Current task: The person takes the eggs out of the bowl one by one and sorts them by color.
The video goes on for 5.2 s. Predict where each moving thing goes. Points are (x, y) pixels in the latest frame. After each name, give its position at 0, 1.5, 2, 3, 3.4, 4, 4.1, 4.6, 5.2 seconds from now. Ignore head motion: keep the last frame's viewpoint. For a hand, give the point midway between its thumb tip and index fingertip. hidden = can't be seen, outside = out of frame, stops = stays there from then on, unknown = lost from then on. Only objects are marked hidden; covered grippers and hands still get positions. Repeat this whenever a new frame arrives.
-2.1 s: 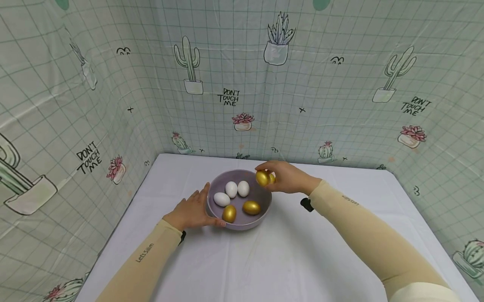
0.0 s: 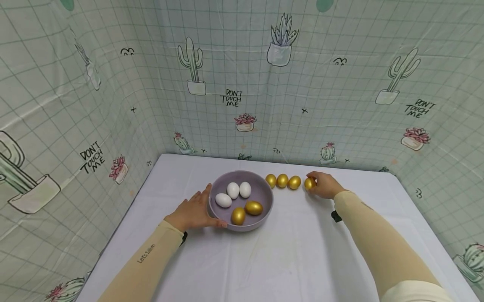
right hand: (309, 182) (312, 180) (301, 169) (252, 190) (244, 203) (240, 212) (240, 213) stops

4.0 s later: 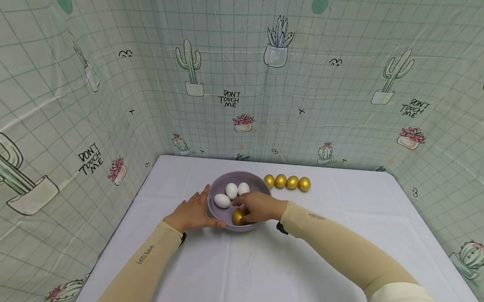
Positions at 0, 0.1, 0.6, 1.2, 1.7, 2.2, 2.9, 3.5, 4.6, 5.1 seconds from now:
golden egg: (238, 216) (238, 216) (236, 216) (236, 216) (236, 216) (235, 212) (244, 194) (266, 178) (307, 169) (318, 174)
right hand: (238, 212) (238, 213) (236, 216) (236, 216) (235, 215) (236, 212) (245, 193) (266, 179) (306, 170) (316, 174)

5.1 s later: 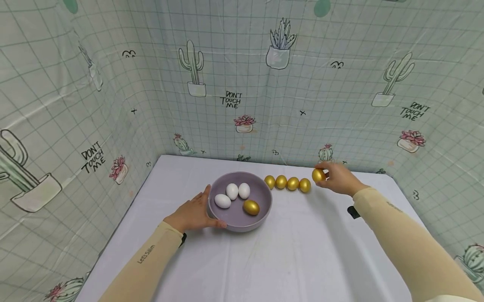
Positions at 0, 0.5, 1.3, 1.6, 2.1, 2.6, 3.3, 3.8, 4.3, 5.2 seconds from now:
golden egg: (318, 175) (321, 182) (317, 187) stops
right hand: (317, 176) (319, 181) (315, 185) (314, 185) (316, 184) (320, 181) (314, 175) (302, 171) (288, 170) (266, 181)

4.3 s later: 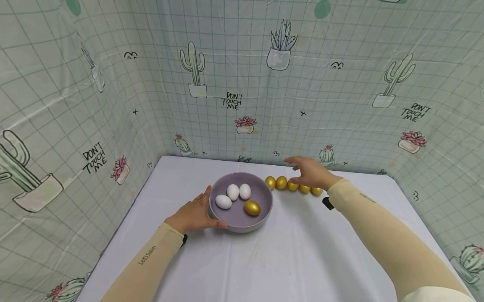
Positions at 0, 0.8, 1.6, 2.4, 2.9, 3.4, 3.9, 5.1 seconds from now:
golden egg: (252, 208) (252, 208) (252, 208) (251, 208) (250, 207) (249, 207) (247, 206) (266, 179)
right hand: (288, 171) (267, 182) (255, 197) (253, 207) (251, 208) (249, 208) (249, 206) (267, 181)

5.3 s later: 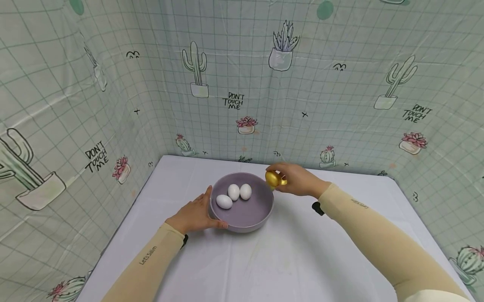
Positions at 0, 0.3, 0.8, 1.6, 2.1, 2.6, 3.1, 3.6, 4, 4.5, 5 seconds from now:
golden egg: (272, 178) (280, 176) (292, 178) (315, 178) (328, 180) (332, 185) (331, 189) stops
right hand: (273, 179) (280, 177) (292, 179) (315, 179) (327, 180) (331, 184) (330, 187) (328, 189) (328, 188) (330, 188) (325, 179)

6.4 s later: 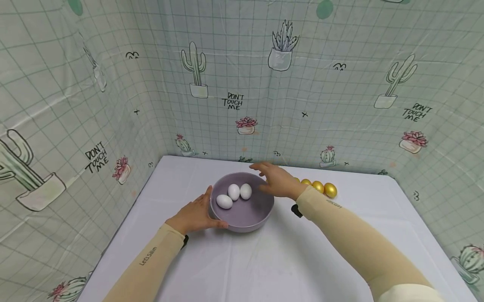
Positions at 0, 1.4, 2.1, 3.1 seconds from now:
right hand: (257, 175) (245, 194) stops

